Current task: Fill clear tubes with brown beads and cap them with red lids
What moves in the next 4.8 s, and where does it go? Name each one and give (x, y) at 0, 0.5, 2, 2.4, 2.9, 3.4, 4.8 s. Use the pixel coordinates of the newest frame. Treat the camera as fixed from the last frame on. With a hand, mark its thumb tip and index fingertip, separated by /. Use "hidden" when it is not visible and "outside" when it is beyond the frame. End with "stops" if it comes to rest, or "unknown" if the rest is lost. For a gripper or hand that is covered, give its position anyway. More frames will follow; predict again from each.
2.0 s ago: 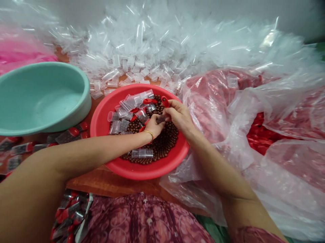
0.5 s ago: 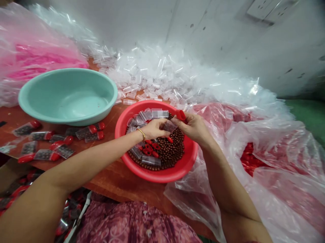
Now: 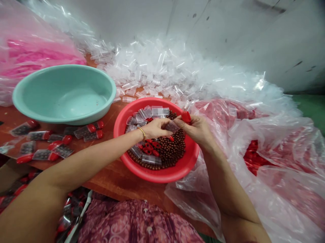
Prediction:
clear plastic tube: (172, 126) (172, 124) (172, 134) (170, 143) (123, 128) hidden hidden
red lid: (186, 117) (187, 116) (178, 133) (176, 143) (131, 125) hidden hidden
red lid: hidden hidden hidden hidden (169, 135) (168, 127) (182, 118)
left hand: (173, 136)/(174, 130) (176, 132)/(175, 128) (172, 143)/(171, 140) (168, 149)/(168, 144) (131, 136)/(128, 132) (87, 155)/(89, 149) (165, 147)/(159, 146)
right hand: (174, 121)/(175, 125) (183, 118)/(181, 123) (187, 125)/(177, 130) (177, 114)/(163, 114) (168, 121)/(165, 125) (167, 130)/(168, 129) (176, 120)/(175, 121)

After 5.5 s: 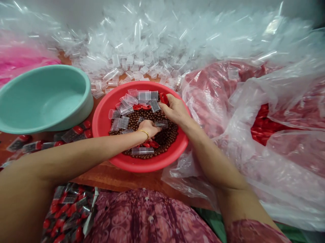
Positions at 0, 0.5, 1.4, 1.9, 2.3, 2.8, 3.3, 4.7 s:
clear plastic tube: (160, 126) (156, 128) (156, 124) (156, 114) (151, 109) (154, 114) (153, 112) (146, 109)
red lid: (164, 99) (163, 98) (165, 97) (167, 96) (167, 95) (164, 103) (161, 108) (149, 105)
left hand: (162, 129)/(157, 132) (156, 124)/(148, 121) (160, 127)/(159, 127) (160, 120)/(157, 111) (157, 116)/(155, 108) (157, 120)/(158, 117) (155, 119)/(155, 116) (151, 114)/(151, 111)
right hand: (159, 103)/(160, 104) (159, 102)/(160, 104) (158, 102)/(163, 104) (161, 99)/(164, 102) (161, 99)/(165, 101) (157, 111)/(157, 108) (150, 118)/(159, 112) (157, 112)/(146, 97)

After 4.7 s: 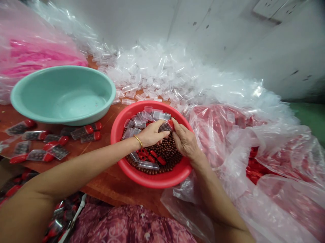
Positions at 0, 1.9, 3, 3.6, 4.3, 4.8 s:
red lid: hidden (154, 156) (183, 125) (188, 125) (184, 130) (172, 128)
left hand: (169, 133)/(169, 130) (55, 162)/(61, 156) (161, 144)/(161, 144) (167, 143)/(170, 136) (167, 140)/(167, 135) (169, 141)/(170, 136)
right hand: (174, 132)/(169, 117) (159, 157)/(159, 157) (179, 126)/(180, 128) (186, 123)/(183, 123) (183, 126)/(184, 129) (176, 132)/(173, 128)

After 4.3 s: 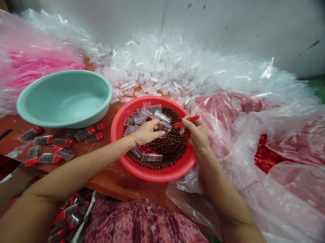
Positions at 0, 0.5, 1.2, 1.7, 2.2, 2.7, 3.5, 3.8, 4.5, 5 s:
clear plastic tube: (164, 128) (165, 128) (160, 137) (164, 145) (135, 135) hidden hidden hidden hidden hidden
red lid: (183, 123) (170, 122) (163, 134) (169, 144) (142, 132) hidden hidden hidden hidden hidden
clear plastic tube: hidden hidden hidden hidden hidden (148, 136) (132, 119) (147, 161) (169, 139) (163, 131)
left hand: (166, 135)/(167, 129) (168, 135)/(169, 130) (162, 143)/(162, 140) (163, 149)/(162, 145) (147, 140)/(141, 138) unknown
right hand: (181, 119)/(182, 122) (174, 126)/(171, 122) (169, 138)/(163, 137) (165, 119)/(156, 115) (159, 126)/(153, 126) (150, 145)/(153, 146) (147, 126)/(150, 125) (150, 151)/(151, 150) (174, 108)/(177, 111) (177, 110)/(178, 110)

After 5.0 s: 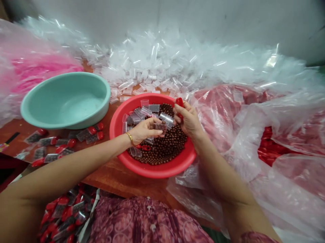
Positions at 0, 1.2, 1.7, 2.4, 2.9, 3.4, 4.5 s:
clear plastic tube: (160, 128) (158, 123) (157, 126) (161, 139) (118, 130) hidden hidden
red lid: (179, 107) (163, 116) (162, 122) (166, 138) (125, 124) hidden hidden
red lid: hidden hidden hidden hidden (137, 149) (140, 142) (185, 114)
left hand: (165, 133)/(161, 125) (162, 129)/(160, 126) (159, 133)/(161, 128) (161, 146)/(160, 142) (131, 134)/(128, 129) (58, 167)/(57, 165) (167, 140)/(164, 143)
right hand: (173, 105)/(175, 105) (165, 120)/(159, 112) (163, 131)/(157, 117) (160, 109)/(150, 111) (147, 125)/(148, 128) (150, 142)/(148, 141) (181, 114)/(176, 113)

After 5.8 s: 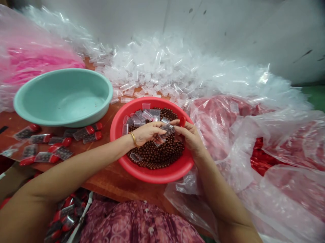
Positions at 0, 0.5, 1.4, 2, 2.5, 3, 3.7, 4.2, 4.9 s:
clear plastic tube: (168, 129) (169, 130) (165, 131) (161, 126) (140, 113) (151, 123) (155, 122) (153, 126) (163, 145)
red lid: (182, 122) (186, 123) (179, 122) (156, 116) (161, 128) (166, 122) (160, 118) (156, 124) (166, 144)
left hand: (168, 134)/(170, 131) (172, 138)/(172, 130) (170, 141)/(169, 136) (168, 135)/(169, 127) (144, 112)/(145, 112) (154, 121)/(156, 117) (162, 130)/(159, 125) (157, 133)/(155, 131) (163, 150)/(162, 147)
right hand: (174, 127)/(170, 125) (176, 127)/(178, 130) (176, 122)/(176, 120) (176, 128)/(181, 135) (167, 123)/(167, 125) (159, 127)/(164, 131) (166, 124)/(159, 115) (164, 133)/(155, 120) (164, 111)/(152, 112)

